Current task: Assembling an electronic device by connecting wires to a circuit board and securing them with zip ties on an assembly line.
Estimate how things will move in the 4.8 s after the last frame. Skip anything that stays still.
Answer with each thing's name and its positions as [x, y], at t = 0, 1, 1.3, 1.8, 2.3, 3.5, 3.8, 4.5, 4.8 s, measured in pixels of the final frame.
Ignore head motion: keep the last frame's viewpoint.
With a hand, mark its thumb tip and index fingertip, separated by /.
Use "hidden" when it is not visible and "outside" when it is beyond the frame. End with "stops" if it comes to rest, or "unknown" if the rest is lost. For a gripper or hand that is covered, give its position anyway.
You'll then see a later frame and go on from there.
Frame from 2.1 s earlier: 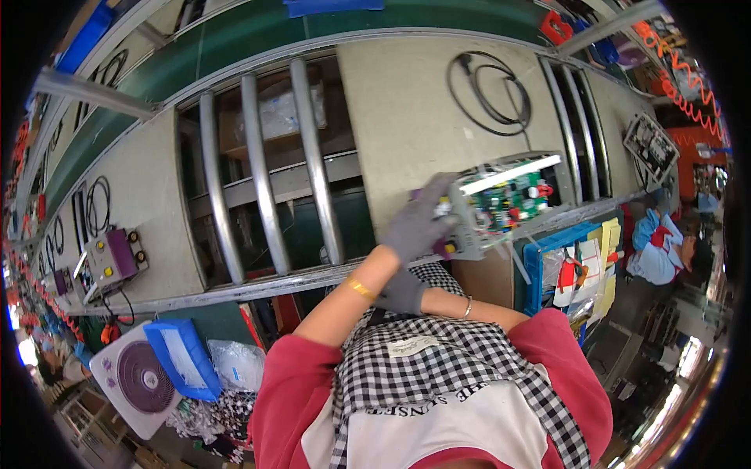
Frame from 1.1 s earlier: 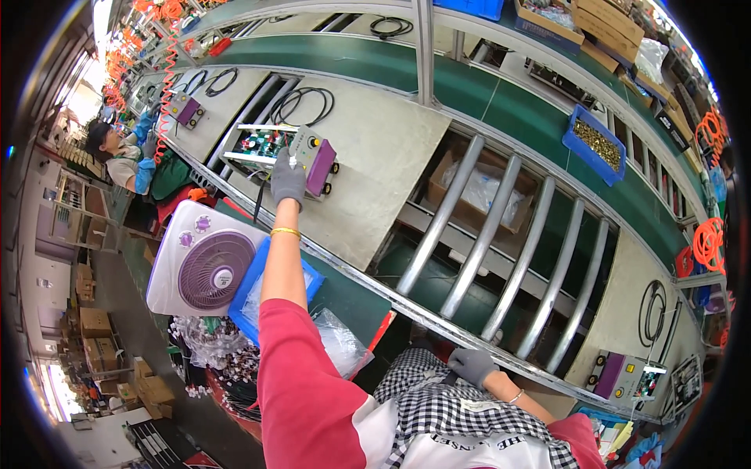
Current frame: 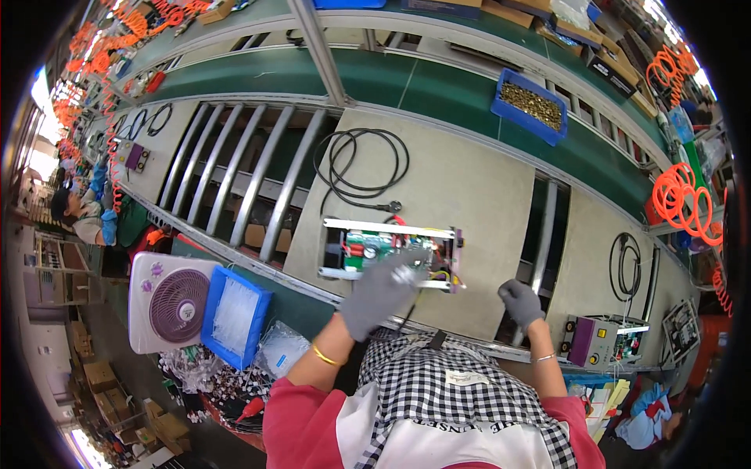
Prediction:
open metal device with purple front panel: [391, 253] [485, 280] stops
coiled black power cord: [361, 164] [438, 178] [437, 183] [423, 197] [427, 199] [434, 200] [438, 208] [438, 211] [440, 218]
beige pallet board: [417, 217] [484, 231] stops
bunch of white zip ties: [405, 276] [407, 158] [398, 162] [403, 182] [404, 195] [398, 202] [408, 204] [410, 205] [410, 211]
white zip tie: hidden hidden hidden hidden hidden [429, 182] [443, 177] [440, 185] [439, 189]
left hand: [422, 277]/[425, 253] [422, 163]/[415, 155] [422, 167]/[413, 157] [426, 188]/[422, 190] [424, 198]/[422, 184] [423, 203]/[422, 184] [429, 207]/[430, 188] [432, 205]/[429, 185] [431, 212]/[431, 194]
right hand: [504, 293]/[507, 291] [482, 170]/[489, 148] [447, 170]/[452, 164] [433, 183]/[429, 168] [418, 200]/[423, 193] [446, 202]/[451, 196] [445, 188]/[440, 177] [442, 197]/[439, 183] [444, 206]/[438, 190]

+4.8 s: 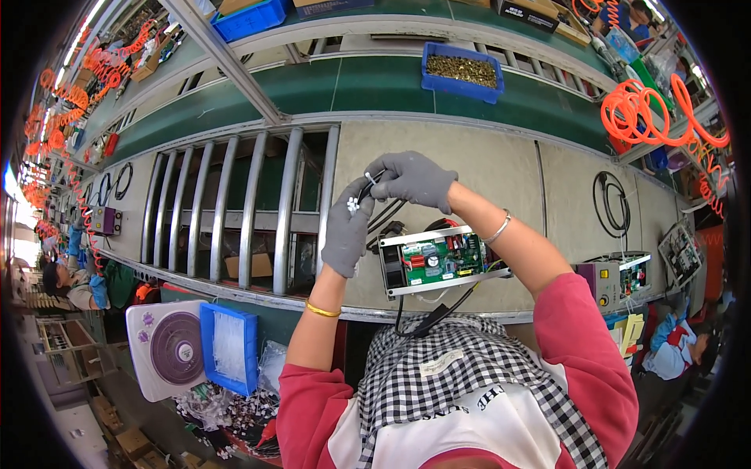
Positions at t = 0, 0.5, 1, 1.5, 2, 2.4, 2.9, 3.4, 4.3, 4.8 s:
coiled black power cord: [380, 204] [371, 204] [363, 168] stops
bunch of white zip ties: [352, 205] [341, 186] [412, 163] [461, 208] [448, 200] [456, 193] [453, 186] [453, 181] [452, 193] [450, 195]
white zip tie: [371, 177] [356, 166] [348, 128] stops
white zip tie: hidden hidden hidden hidden [497, 174] [470, 183] [462, 173] [456, 165] [466, 200] [462, 197]
left hand: [372, 201]/[369, 184] [365, 184]/[363, 170] [427, 171]/[424, 146] [472, 214]/[466, 185] [465, 210]/[458, 201] [471, 204]/[461, 207] [466, 195]/[459, 195] [459, 193]/[456, 193] [466, 200]/[461, 206] [461, 203]/[457, 201]
right hand: [380, 192]/[373, 178] [380, 183]/[379, 175] [465, 176]/[462, 169] [477, 213]/[472, 209] [528, 150]/[524, 149] [470, 171]/[473, 168] [468, 169]/[473, 165] [491, 200]/[493, 192] [474, 209]/[474, 204] [464, 207]/[465, 196]

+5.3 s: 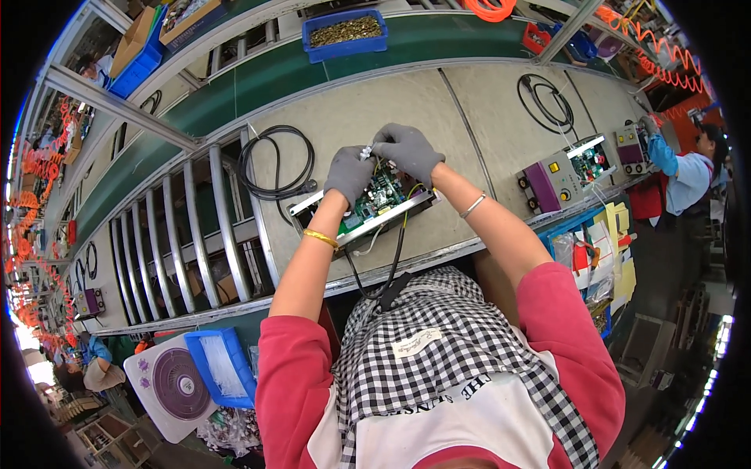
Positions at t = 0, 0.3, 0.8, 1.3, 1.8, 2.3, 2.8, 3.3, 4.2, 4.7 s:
bunch of white zip ties: [365, 154] [373, 158] [362, 158] [358, 158] [347, 160] [377, 182] hidden hidden [404, 175] [370, 177]
left hand: [378, 157]/[373, 160] [386, 165]/[382, 159] [376, 168]/[374, 152] [372, 162]/[372, 155] [366, 163]/[365, 157] [390, 185]/[380, 183] [402, 182]/[392, 177] [398, 180]/[390, 178] [403, 181]/[391, 176] [395, 171]/[389, 171]
right hand: [379, 149]/[380, 146] [389, 149]/[387, 151] [386, 189]/[391, 186] [376, 251]/[381, 254] [409, 219]/[405, 222] [394, 225]/[389, 220] [386, 216]/[381, 211] [381, 218]/[376, 211] [385, 234]/[380, 225] [422, 183]/[417, 180]

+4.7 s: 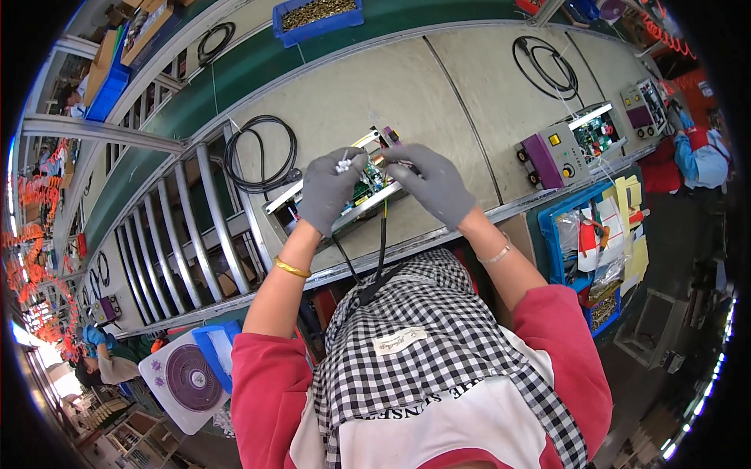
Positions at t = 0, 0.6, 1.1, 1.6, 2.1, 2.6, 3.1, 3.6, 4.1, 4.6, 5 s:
bunch of white zip ties: [343, 166] [291, 180] [282, 228] [292, 231] [325, 197] [367, 172] [349, 174] [313, 207] [318, 209] stops
left hand: [368, 158]/[364, 157] [316, 171]/[326, 158] [295, 220]/[308, 207] [303, 219]/[315, 206] [345, 194]/[360, 187] [390, 173]/[394, 191] [366, 172]/[378, 183] [329, 196]/[345, 193] [333, 201]/[349, 199] stops
right hand: [397, 169]/[394, 164] [398, 157]/[399, 154] [402, 156]/[406, 155] [400, 162]/[402, 157] [419, 168]/[434, 161] [382, 156]/[390, 163] [383, 165]/[376, 159] [399, 156]/[401, 152] [400, 152]/[403, 147] stops

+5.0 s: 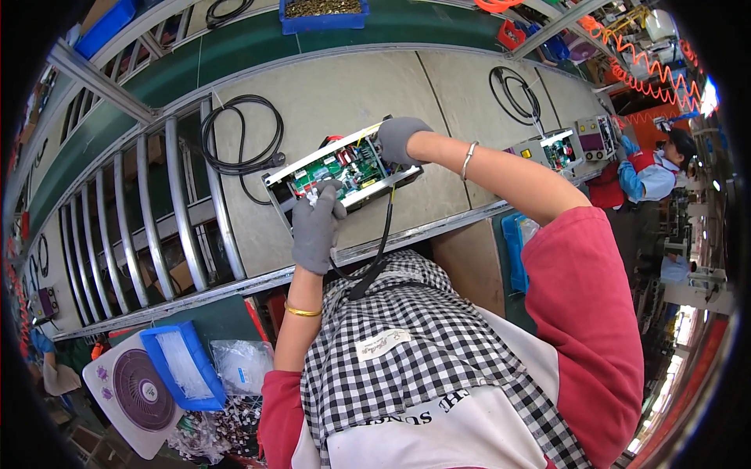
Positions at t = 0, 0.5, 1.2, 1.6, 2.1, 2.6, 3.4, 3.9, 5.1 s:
bunch of white zip ties: [312, 196] [311, 197] [316, 196] [346, 192] hidden hidden [371, 140] [364, 154] [370, 144]
left hand: [332, 188]/[344, 187] [331, 189]/[341, 187] [336, 189]/[345, 188] [364, 187]/[368, 188] [382, 164]/[371, 164] [381, 172]/[359, 175] [390, 148]/[374, 164] [378, 153]/[372, 149] [382, 143]/[371, 152]
right hand: [391, 152]/[397, 150] [393, 152]/[396, 148] [390, 153]/[391, 149] [394, 196]/[398, 207] [381, 189]/[381, 203] [382, 190]/[379, 205] [405, 159]/[406, 150] [386, 150]/[387, 142] [387, 155]/[393, 149]

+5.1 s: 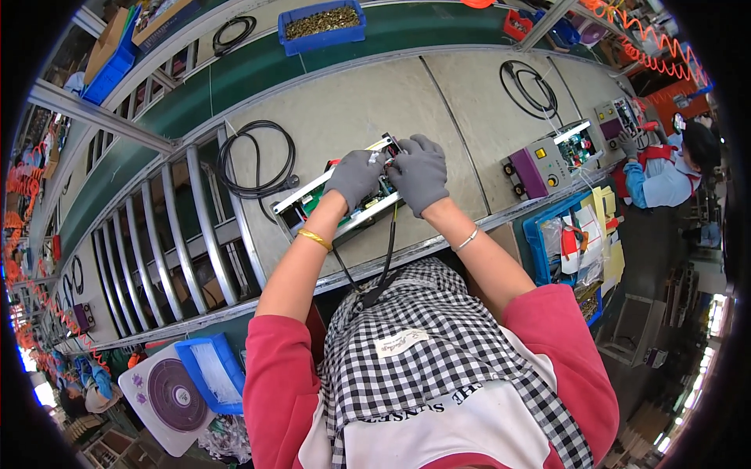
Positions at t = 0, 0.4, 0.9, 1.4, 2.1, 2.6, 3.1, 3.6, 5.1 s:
bunch of white zip ties: [375, 159] [382, 164] [366, 163] [332, 155] [284, 194] [287, 195] [298, 193] [387, 213] [380, 188]
white zip tie: hidden hidden hidden hidden hidden hidden hidden [394, 200] [375, 147]
left hand: [386, 158]/[379, 167] [387, 168]/[378, 158] [377, 162]/[370, 155] [349, 149]/[343, 138] [304, 178]/[310, 171] [306, 181]/[312, 174] [320, 188]/[321, 174] [405, 218]/[405, 201] [395, 186]/[393, 192]
right hand: [394, 169]/[399, 162] [400, 168]/[403, 161] [389, 161]/[388, 153] [385, 158]/[385, 153] [390, 149]/[389, 140] [390, 154]/[390, 147] [387, 157]/[385, 148] [398, 210]/[398, 208] [372, 126]/[367, 125]

